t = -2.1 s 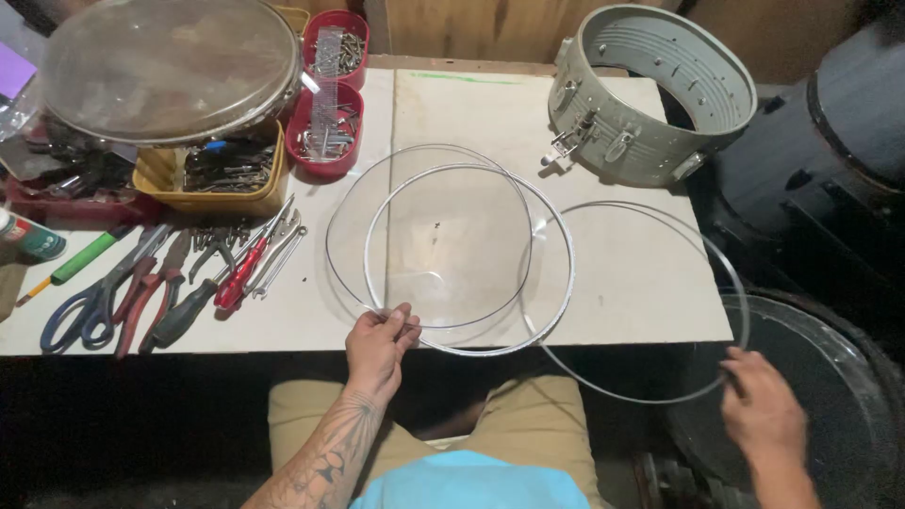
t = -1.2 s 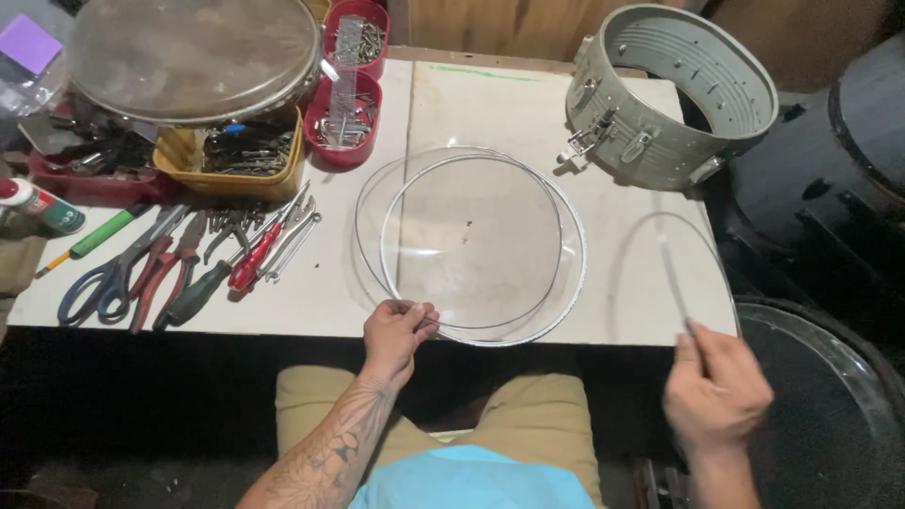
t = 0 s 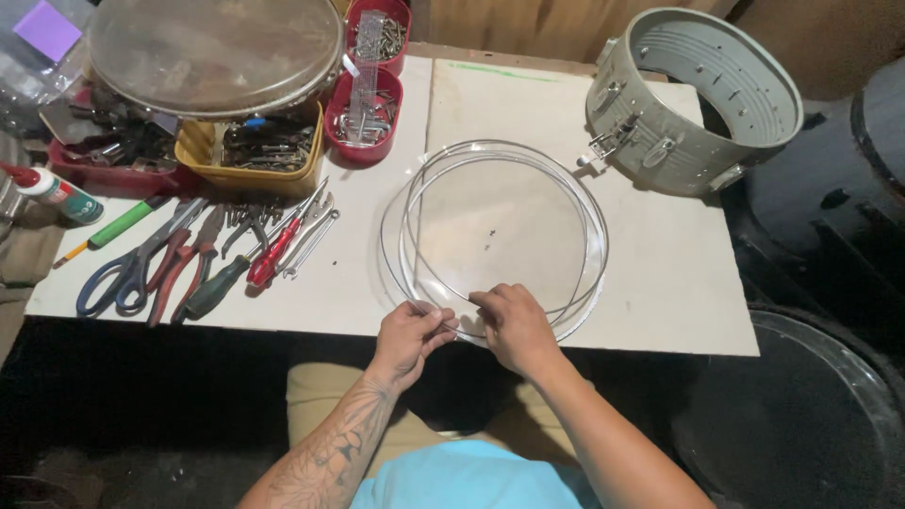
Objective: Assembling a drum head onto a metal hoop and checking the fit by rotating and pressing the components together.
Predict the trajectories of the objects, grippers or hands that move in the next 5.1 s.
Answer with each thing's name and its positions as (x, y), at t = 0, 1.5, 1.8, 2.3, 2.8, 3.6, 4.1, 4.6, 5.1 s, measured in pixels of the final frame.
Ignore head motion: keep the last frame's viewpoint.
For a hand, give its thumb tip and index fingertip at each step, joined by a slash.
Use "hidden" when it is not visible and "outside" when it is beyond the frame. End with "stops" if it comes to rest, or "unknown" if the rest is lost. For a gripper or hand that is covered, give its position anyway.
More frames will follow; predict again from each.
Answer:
thin metal wire ring: (508, 230) (483, 234) (487, 232) (495, 239) (476, 237) (500, 249) (486, 232) stops
left hand: (441, 310)/(434, 309) (441, 313)/(436, 309) (441, 312)/(436, 310) (444, 309)/(437, 313) (456, 314)/(452, 314) (467, 324)/(468, 331) (469, 308)/(467, 312) (470, 309)/(468, 317) (485, 328)/(478, 349)
right hand: (483, 315)/(473, 302) (484, 329)/(467, 320) (485, 329)/(469, 321) (473, 347)/(464, 333) (508, 337)/(513, 348) (560, 337)/(556, 356) (550, 322)/(536, 339) (491, 318)/(487, 335) (496, 313)/(490, 332)

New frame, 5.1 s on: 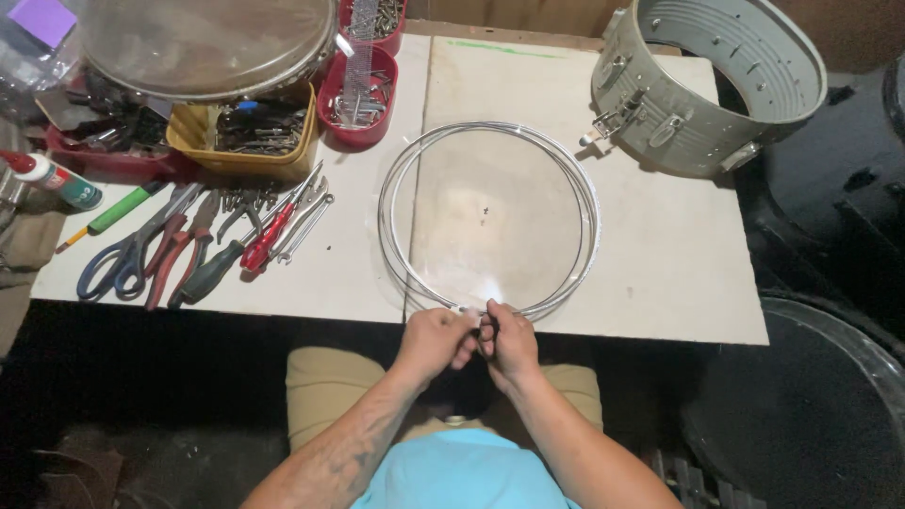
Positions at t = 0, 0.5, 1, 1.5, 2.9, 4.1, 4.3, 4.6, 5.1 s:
thin metal wire ring: (486, 218) (485, 218) (485, 218) (488, 216) (527, 192) outside (526, 48) (498, 204) (502, 215)
clear plastic drum head film: (486, 216) (485, 218) (483, 218) (485, 216) (527, 189) outside (534, 48) (495, 203) (501, 214)
left hand: (477, 314)/(470, 336) (460, 318)/(469, 280) (457, 309)/(455, 273) (456, 299)/(454, 308) (493, 266)/(498, 275) (471, 127)/(479, 141) (466, 201)/(471, 216) (464, 282)/(469, 289) (472, 295)/(477, 312)
right hand: (490, 299)/(485, 319) (496, 300)/(490, 320) (496, 300)/(490, 320) (494, 298)/(489, 318) (532, 275)/(526, 294) (537, 142)/(532, 171) (515, 209)/(514, 242) (497, 283)/(493, 304) (514, 346)/(514, 357)

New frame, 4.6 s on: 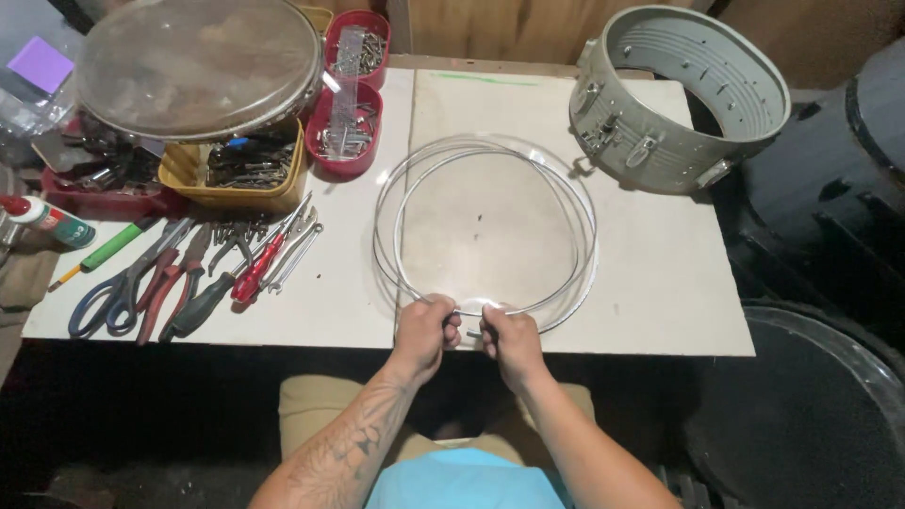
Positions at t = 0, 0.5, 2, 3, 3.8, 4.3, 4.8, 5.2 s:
thin metal wire ring: (484, 226) (488, 237) (492, 236) (472, 233) (495, 136) (484, 219) (465, 234) (445, 243)
clear plastic drum head film: (481, 225) (486, 236) (491, 234) (472, 236) (490, 170) (483, 219) (467, 234) (446, 243)
left hand: (453, 303)/(458, 310) (462, 316)/(467, 333) (469, 311)/(473, 332) (442, 321)/(445, 344) (449, 263)/(452, 287) (448, 291)/(453, 312) (429, 317)/(432, 335) (405, 326)/(408, 348)
right hand: (485, 303)/(482, 324) (506, 365)/(507, 376) (606, 282)/(595, 298) (554, 291)/(563, 299) (588, 232)/(604, 239) (560, 270)/(570, 285) (541, 290)/(558, 294) (523, 302)/(539, 310)

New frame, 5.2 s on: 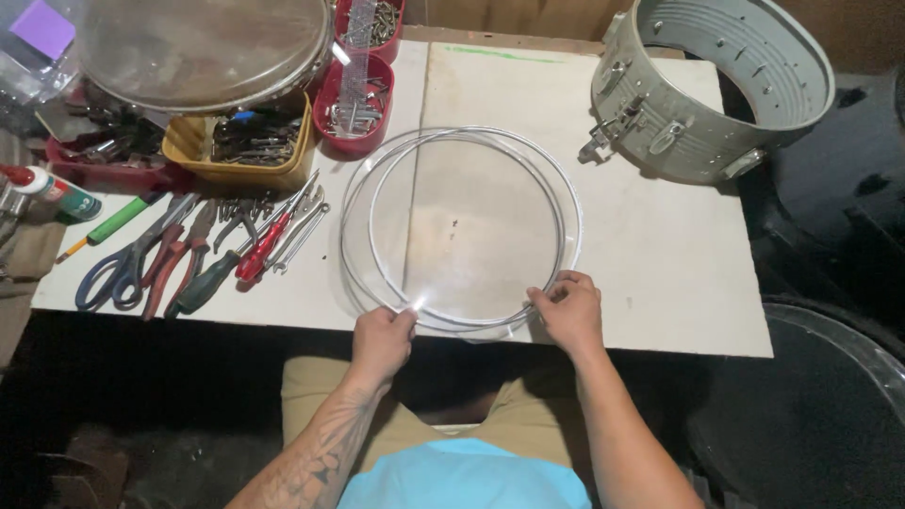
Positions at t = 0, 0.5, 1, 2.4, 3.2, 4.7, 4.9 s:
thin metal wire ring: (452, 229) (500, 137) (485, 212) (468, 222) (460, 230) stops
clear plastic drum head film: (454, 229) (498, 168) (487, 215) (468, 222) (460, 232) stops
left hand: (408, 313)/(410, 336) (441, 263)/(442, 288) (445, 288)/(446, 309) (419, 313)/(421, 287) (409, 323)/(408, 328) (429, 342)/(433, 345) (429, 339)/(432, 341)
right hand: (531, 293)/(547, 302) (593, 249)/(611, 258) (560, 275)/(571, 290) (455, 318)/(458, 314) (443, 332)/(445, 329) (437, 341)/(442, 336) (436, 339)/(441, 338)

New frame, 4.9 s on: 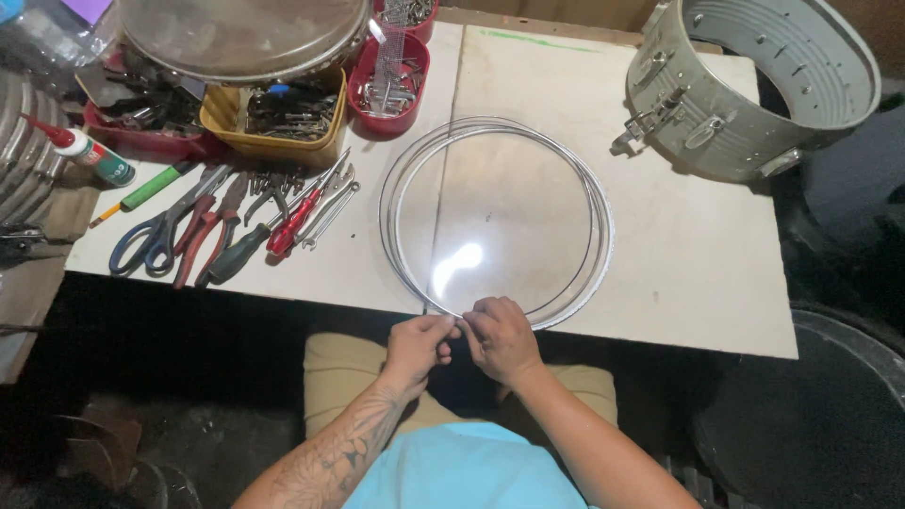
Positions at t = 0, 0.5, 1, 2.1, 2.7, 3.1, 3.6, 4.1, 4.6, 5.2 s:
thin metal wire ring: (489, 221) (487, 223) (487, 226) (487, 228) (500, 226) (500, 223) (496, 227) (517, 179) (506, 230) (504, 232)
clear plastic drum head film: (489, 222) (486, 224) (484, 227) (491, 227) (493, 223) (494, 222) (494, 228) (508, 211) (503, 232) (502, 234)
left hand: (452, 322)/(455, 324) (454, 314)/(451, 324) (455, 320)/(453, 328) (454, 310)/(451, 316) (450, 299)/(447, 312) (449, 297)/(447, 312) (448, 314)/(446, 328) (452, 288)/(449, 305) (459, 312)/(454, 329) (455, 316)/(454, 328)
right hand: (461, 321)/(467, 320) (466, 323)/(469, 322) (470, 330)/(469, 330) (589, 263)/(621, 253) (629, 238)/(597, 253) (600, 274)/(597, 279) (604, 245)/(609, 242) (639, 221)/(641, 220) (606, 253)/(611, 254) (604, 256)/(617, 251)

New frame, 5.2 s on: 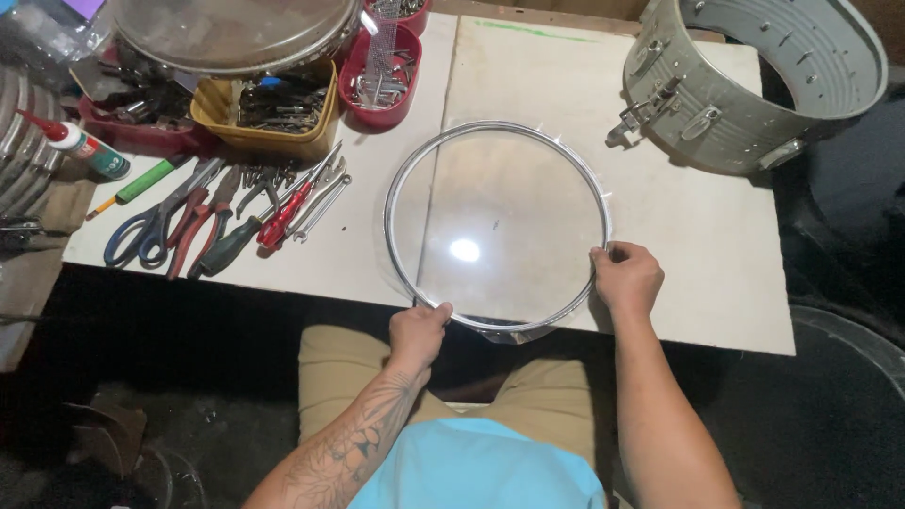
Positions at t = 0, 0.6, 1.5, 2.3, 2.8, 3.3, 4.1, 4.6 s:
left hand: (447, 310)/(446, 323) (444, 305)/(441, 316) (434, 307)/(437, 298) (422, 299)/(426, 305) (414, 306)/(429, 302) (435, 299)/(434, 299) stops
right hand: (597, 251)/(611, 246) (596, 251)/(609, 248) (594, 256)/(608, 251) (595, 256)/(609, 253) (483, 311)/(500, 296) (449, 312)/(456, 314) (448, 321)/(451, 309) (452, 325)/(452, 309)

